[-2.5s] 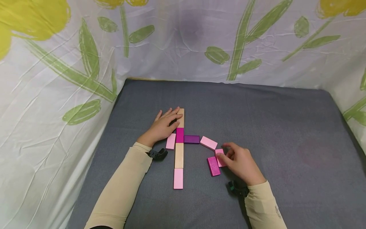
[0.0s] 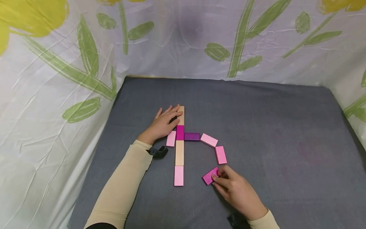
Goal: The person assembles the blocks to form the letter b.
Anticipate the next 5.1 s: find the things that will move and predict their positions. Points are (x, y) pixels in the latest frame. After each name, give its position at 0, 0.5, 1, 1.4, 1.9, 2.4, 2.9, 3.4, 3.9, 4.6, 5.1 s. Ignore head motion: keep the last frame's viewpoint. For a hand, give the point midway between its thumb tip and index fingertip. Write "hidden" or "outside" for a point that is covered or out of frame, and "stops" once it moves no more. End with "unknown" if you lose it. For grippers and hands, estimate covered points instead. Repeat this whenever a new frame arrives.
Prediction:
light pink block: (171, 139) (171, 139) (171, 139) (171, 139) (171, 139) (171, 139) (171, 139) (171, 139) (170, 139) (174, 144) (185, 158)
right hand: (210, 180) (212, 180) (212, 179) (212, 178) (207, 173) (189, 151) (175, 141) (168, 143) (168, 145) (172, 149) (178, 158)

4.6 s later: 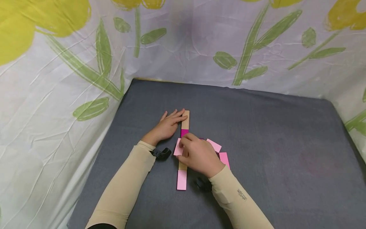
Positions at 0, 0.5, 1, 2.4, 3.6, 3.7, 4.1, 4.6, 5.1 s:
light pink block: (179, 147) (190, 162) (197, 172) (196, 183) stops
right hand: (177, 152) (183, 161) (190, 172) (193, 185) (208, 177) (210, 178) (209, 179) (206, 178) (214, 168)

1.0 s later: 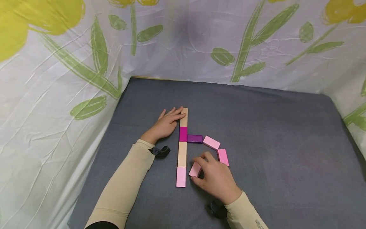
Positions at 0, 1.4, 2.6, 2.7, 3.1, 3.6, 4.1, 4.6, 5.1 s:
light pink block: (196, 169) (195, 180) stops
right hand: (189, 169) (192, 182) (207, 174) (209, 175) (208, 176) (205, 175) (212, 165) (220, 153) (218, 157)

